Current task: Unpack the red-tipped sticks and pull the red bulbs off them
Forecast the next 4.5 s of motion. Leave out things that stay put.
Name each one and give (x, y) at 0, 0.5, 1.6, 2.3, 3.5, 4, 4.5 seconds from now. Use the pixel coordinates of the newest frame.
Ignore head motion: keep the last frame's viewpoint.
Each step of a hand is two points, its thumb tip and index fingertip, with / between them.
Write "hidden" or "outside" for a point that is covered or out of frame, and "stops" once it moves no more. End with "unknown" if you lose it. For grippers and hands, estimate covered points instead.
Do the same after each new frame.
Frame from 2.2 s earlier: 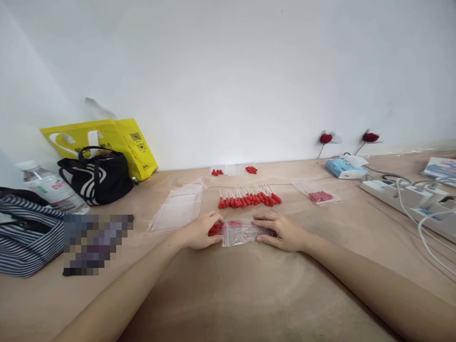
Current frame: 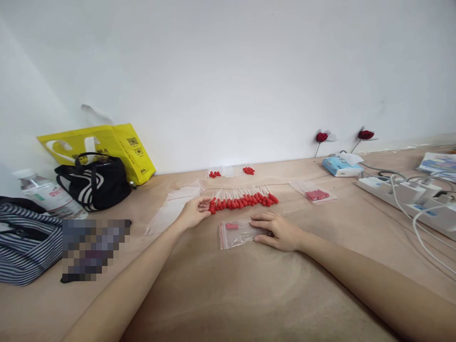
clear zip bag: (241, 233) (241, 233) hidden (240, 233) (240, 246) (176, 214) hidden
clear zip bag: (314, 192) (314, 192) (314, 192) (314, 192) (314, 192) (308, 191) (252, 230)
red-tipped stick: (234, 226) (234, 226) (222, 229) (200, 204) (205, 204) hidden hidden
bunch of red-tipped sticks: (316, 196) (316, 196) (316, 196) (316, 196) (316, 196) (292, 213) (263, 234)
left hand: (212, 214)/(213, 201) (214, 212)/(212, 202) (220, 230)/(219, 229) (202, 206)/(203, 204) (219, 228)/(217, 207) (159, 213)/(152, 205) (223, 224)/(216, 205)

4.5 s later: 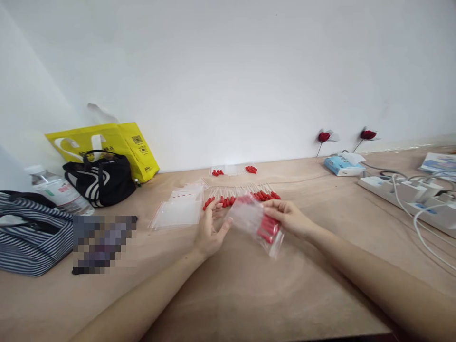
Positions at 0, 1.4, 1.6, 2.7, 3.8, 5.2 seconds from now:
clear zip bag: (256, 224) (235, 239) (235, 238) (234, 245) (232, 235) (234, 231)
bunch of red-tipped sticks: (266, 229) (241, 240) (241, 240) (239, 242) (238, 236) (246, 229)
left hand: (227, 220)/(220, 201) (244, 225)/(254, 227) (246, 225)/(250, 229) (245, 228)/(244, 232) (239, 248)/(245, 221) (238, 244)/(238, 219)
right hand: (264, 209)/(262, 209) (247, 236)/(250, 216) (247, 236)/(250, 216) (250, 228)/(254, 236) (249, 236)/(243, 233) (252, 239)/(247, 231)

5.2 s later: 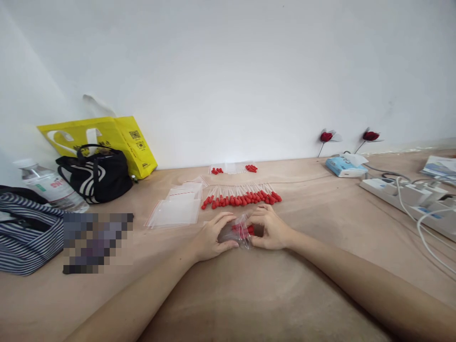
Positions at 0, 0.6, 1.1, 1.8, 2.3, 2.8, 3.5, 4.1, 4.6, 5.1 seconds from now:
bunch of red-tipped sticks: (246, 230) (264, 225) (275, 213) (237, 212) (220, 197) (221, 197) (223, 197) (220, 198) hidden hidden
pair of red-tipped sticks: (236, 228) (236, 228) (236, 228) (236, 228) (236, 228) (236, 228) (236, 228) (236, 228) (241, 229) (249, 232)
left hand: (237, 245)/(237, 220) (237, 245)/(237, 220) (236, 245)/(237, 221) (235, 202)/(238, 207) (228, 183)/(226, 185) unknown
right hand: (252, 240)/(247, 232) (264, 234)/(258, 223) (275, 221)/(274, 216) (239, 219)/(239, 213) (259, 222)/(258, 221) (258, 227)/(256, 229) (256, 232)/(254, 234) (253, 228)/(248, 226) (245, 237)/(245, 228) (255, 239)/(250, 234)

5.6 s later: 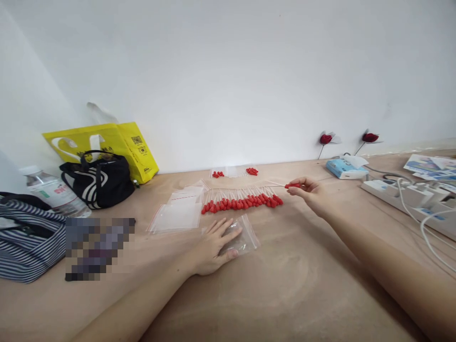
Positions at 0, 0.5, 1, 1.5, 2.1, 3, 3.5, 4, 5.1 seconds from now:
clear zip bag: (237, 237) (235, 237) (232, 240) (230, 242) (180, 213) (171, 216) stops
pair of red-tipped sticks: (288, 186) (277, 194) (279, 196) stops
clear stick: hidden hidden hidden hidden hidden hidden (229, 197) (241, 209) (247, 220)
left hand: (237, 253)/(242, 228) (238, 254)/(243, 230) (226, 233)/(225, 225) (223, 232)/(218, 231) (170, 213)/(161, 203) (230, 246)/(236, 231) (239, 207)/(242, 204) (225, 223)/(226, 220) (237, 221)/(240, 218)
right hand: (287, 190)/(289, 187) (272, 196)/(274, 195) (280, 191)/(279, 194) (282, 195)/(281, 198) (283, 193)/(282, 197) (262, 244)/(251, 229) (262, 232)/(257, 230) (256, 226)/(250, 210) (245, 221)/(241, 219)

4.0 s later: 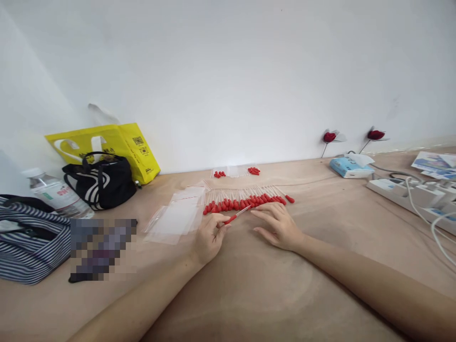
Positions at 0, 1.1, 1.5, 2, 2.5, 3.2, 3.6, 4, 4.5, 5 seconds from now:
clear stick: (243, 211) (248, 221) (248, 224) (247, 223) (256, 210) (251, 219) (255, 222) stops
red rubber bulb: (230, 220) (239, 220) (240, 225) (239, 226) (224, 220) stops
clear stick: hidden hidden hidden hidden hidden hidden hidden (223, 198) (254, 220) (253, 223)
red rubber bulb: hidden hidden hidden hidden hidden hidden hidden (214, 206) (243, 222) (244, 224)
left hand: (227, 225)/(228, 221) (240, 222)/(243, 219) (236, 227)/(242, 227) (236, 228)/(242, 230) (226, 222)/(228, 220) (225, 222)/(223, 216) (230, 209)/(236, 203) (222, 202)/(227, 198) (239, 228)/(245, 225) (243, 227)/(249, 220)
right hand: (258, 227)/(253, 212) (247, 222)/(244, 220) (248, 225)/(246, 226) (249, 226)/(248, 228) (265, 217)/(256, 213) (253, 234)/(249, 229) (258, 225)/(256, 222) (261, 220)/(257, 217) (257, 224)/(249, 215) (257, 225)/(246, 221)

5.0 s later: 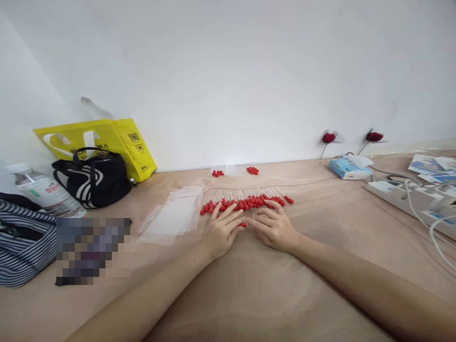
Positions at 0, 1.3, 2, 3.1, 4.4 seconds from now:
clear stick: (252, 224) (248, 227) (263, 218) (255, 225) hidden
red rubber bulb: (242, 225) (238, 228) (212, 222) (215, 218) hidden
red-tipped stick: hidden hidden hidden (248, 200) (242, 225)
left hand: (241, 228)/(247, 221) (233, 229)/(241, 230) (217, 224)/(212, 218) (252, 204)/(255, 199) (241, 231)/(245, 221)
right hand: (255, 226)/(244, 222) (259, 227)/(253, 227) (268, 220)/(262, 221) (266, 213)/(266, 217) (252, 226)/(242, 223)

